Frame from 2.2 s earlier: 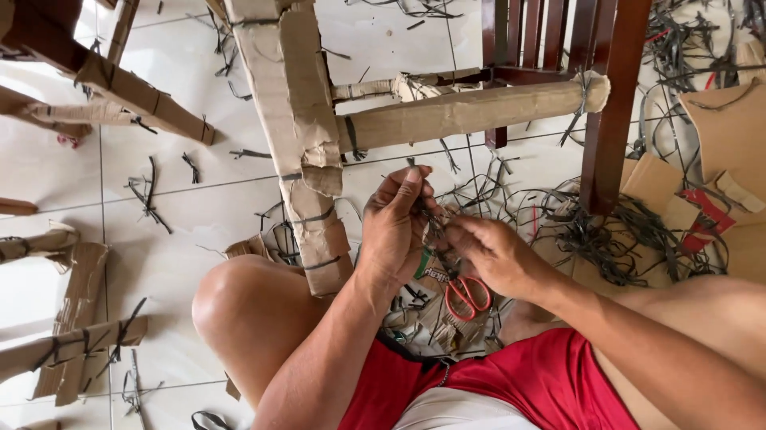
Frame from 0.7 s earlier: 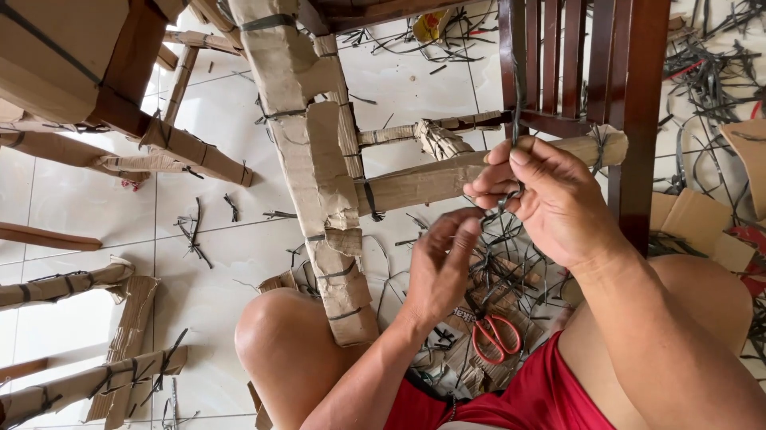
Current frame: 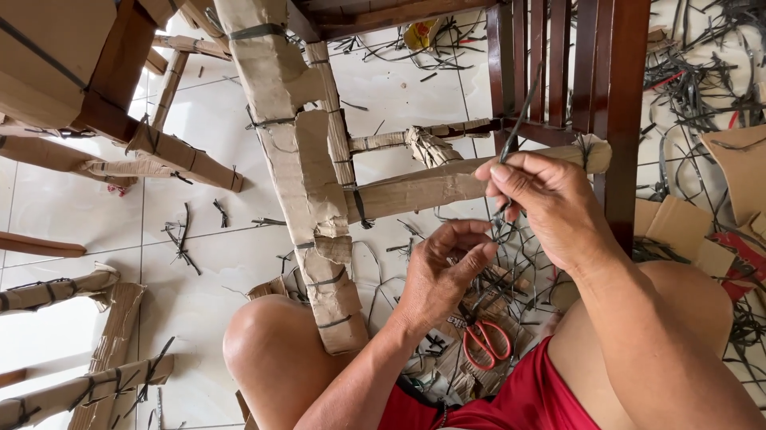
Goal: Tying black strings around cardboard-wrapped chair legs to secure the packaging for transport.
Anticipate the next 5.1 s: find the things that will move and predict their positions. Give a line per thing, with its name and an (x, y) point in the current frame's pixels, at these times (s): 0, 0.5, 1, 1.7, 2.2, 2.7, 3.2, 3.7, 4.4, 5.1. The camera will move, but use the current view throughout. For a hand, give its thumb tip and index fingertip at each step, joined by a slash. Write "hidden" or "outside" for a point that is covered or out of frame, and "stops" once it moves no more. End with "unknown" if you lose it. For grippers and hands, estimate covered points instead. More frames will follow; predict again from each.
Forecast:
black string: (502, 179) (479, 196) (465, 212) (454, 209) (451, 211) (441, 210) (449, 209) (449, 204) (459, 206) (450, 217)
left hand: (496, 248)/(490, 234) (484, 234)/(488, 237) (473, 229)/(486, 236) (460, 223)/(463, 223) (441, 222)/(454, 223) (437, 224)/(449, 226) (439, 226)/(448, 232) (433, 218)/(444, 237) (434, 222)/(444, 234) (439, 235)/(443, 247)
right hand: (496, 168)/(483, 174) (470, 192)/(460, 202) (484, 201)/(472, 211) (474, 217)/(467, 215) (471, 214)/(463, 217) (459, 218)/(454, 217) (465, 219)/(457, 223) (458, 216)/(455, 216) (505, 187)/(503, 176) (504, 262)/(496, 231)

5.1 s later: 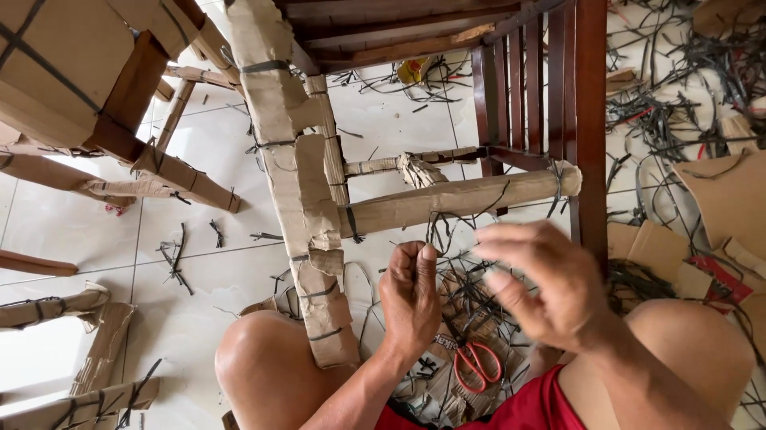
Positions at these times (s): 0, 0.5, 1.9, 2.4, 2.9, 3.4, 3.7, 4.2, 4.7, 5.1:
black string: (440, 233) (440, 247) (482, 237) (410, 280) (426, 234) (431, 237) (418, 229) (430, 229) (444, 208) (421, 225)
left hand: (430, 250)/(434, 261) (440, 259)/(441, 262) (470, 292)/(468, 287) (402, 194)/(404, 188) (432, 178)/(414, 191) (421, 205)/(430, 200) (430, 265)/(437, 259) (447, 277)/(457, 254) (420, 263)/(412, 248) (421, 255)/(428, 247)
right hand: (490, 275)/(482, 246) (471, 286)/(466, 284) (489, 263)/(474, 274) (417, 280)/(409, 292) (404, 216)/(401, 225) (432, 255)/(420, 263) (419, 325)/(414, 342) (464, 256)/(441, 249) (467, 236)/(453, 242) (445, 264)/(424, 240)

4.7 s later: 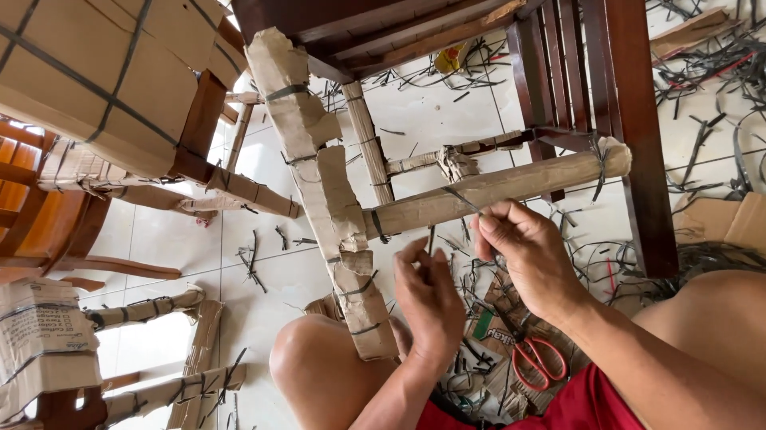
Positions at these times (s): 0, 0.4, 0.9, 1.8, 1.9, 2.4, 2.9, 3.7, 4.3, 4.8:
black string: (458, 201) (441, 219) (439, 217) (461, 213) (459, 213) (453, 214) (449, 212) (452, 206) (450, 209) (451, 216)
left hand: (441, 255)/(432, 242) (443, 248)/(450, 239) (444, 241)/(448, 237) (465, 238)/(461, 234) (458, 237)/(463, 235) (443, 240)/(452, 243) (444, 212)/(443, 244) (438, 233)/(444, 242) (450, 234)/(455, 235) (441, 239)/(443, 233)
right hand: (482, 227)/(469, 234) (468, 255)/(446, 232) (485, 250)/(455, 223) (485, 201)/(493, 217) (484, 189)/(491, 206) (501, 223)/(492, 219) (473, 229)/(464, 253) (475, 208)/(474, 232) (498, 257)/(475, 250) (470, 248)/(471, 234)

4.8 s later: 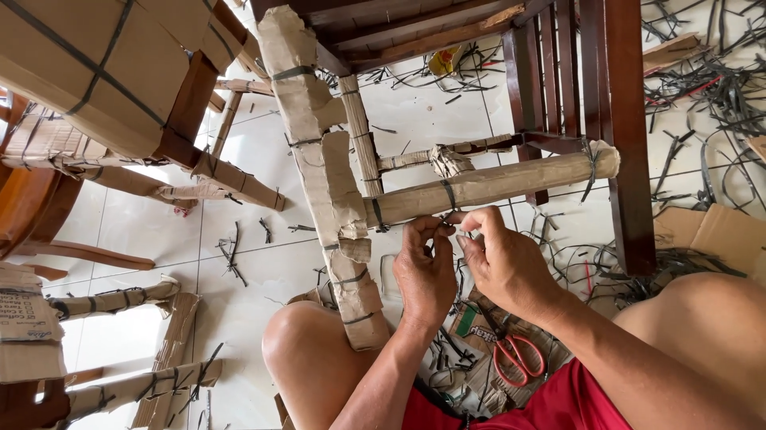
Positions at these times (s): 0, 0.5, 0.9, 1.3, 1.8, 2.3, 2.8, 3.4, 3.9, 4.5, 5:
black string: (451, 208) (452, 205) (455, 208) (455, 207) (455, 206) (458, 207) (455, 204) (456, 204) (452, 195) stops
left hand: (441, 230)/(443, 224) (438, 232)/(427, 226) (454, 235)/(447, 230) (452, 234)/(441, 229) (454, 232)/(445, 228) (450, 231)/(441, 227) (447, 233)/(437, 229) (441, 223)/(452, 216) (463, 239)/(466, 240) (476, 245)/(478, 249) (459, 223)/(464, 221)
right hand: (468, 241)/(471, 227) (473, 236)/(477, 214) (461, 231)/(480, 202) (471, 232)/(465, 220) (467, 228)/(465, 203) (496, 221)/(487, 208) (478, 228)/(468, 223) (472, 172)/(469, 185) (496, 179)/(490, 191) (478, 217)/(477, 217) (476, 251)/(473, 250)

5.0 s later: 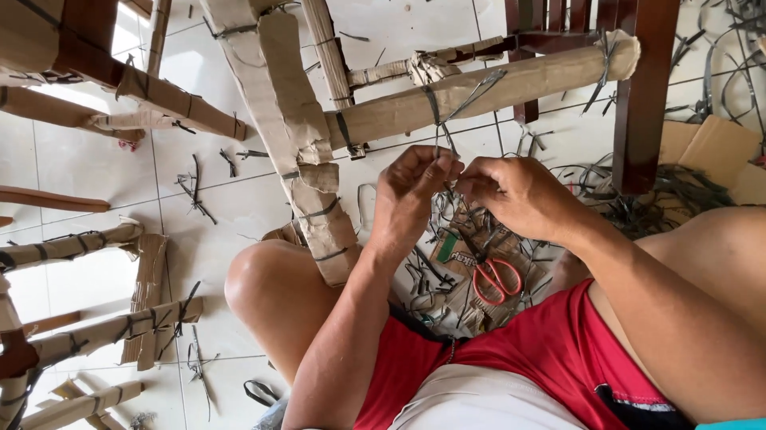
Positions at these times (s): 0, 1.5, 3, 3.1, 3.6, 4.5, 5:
black string: (456, 188) (463, 183) (475, 165) (480, 157) (491, 164) (498, 187) (480, 158)
left hand: (448, 159)/(453, 157) (444, 165)/(451, 173) (420, 153)/(428, 169) (421, 156)/(423, 174) (422, 175)/(401, 171) (501, 189)/(501, 204) (463, 173)/(476, 190)
right hand: (468, 191)/(463, 191) (482, 180)/(486, 197) (528, 150)/(520, 179) (548, 132)/(537, 165) (549, 158)/(549, 179) (522, 190)/(505, 184) (533, 162)/(526, 176)

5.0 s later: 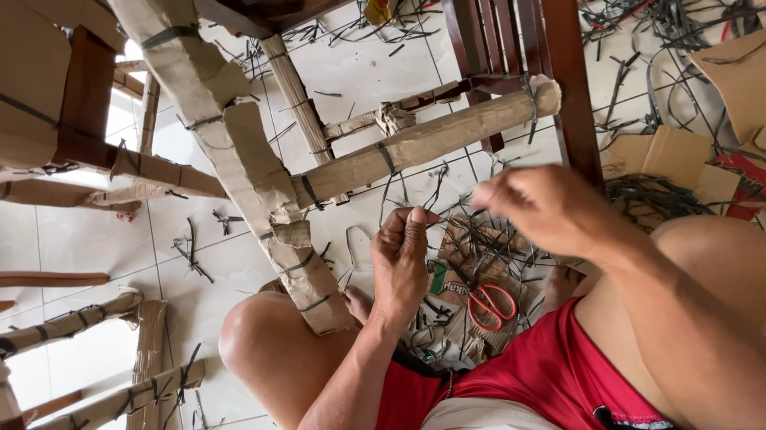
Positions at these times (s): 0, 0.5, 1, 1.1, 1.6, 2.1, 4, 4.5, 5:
black string: (436, 197) (484, 208) (474, 158) (475, 158) (429, 191) (448, 205) (456, 116) (453, 120) (466, 171)
left hand: (421, 212)/(437, 225) (473, 261)/(476, 266) (464, 268)/(469, 274) (463, 263)/(471, 269) (441, 197)/(458, 190) (443, 218)/(454, 243) (470, 173)/(468, 180) (458, 156)/(466, 181) (474, 206)/(482, 215)
right hand: (483, 195)/(482, 207) (482, 165)/(472, 189) (484, 171)/(469, 192) (483, 174)/(468, 195) (449, 214)/(443, 233) (461, 196)/(445, 182) (447, 106)/(460, 116) (438, 95)/(447, 117) (497, 97)/(497, 119)

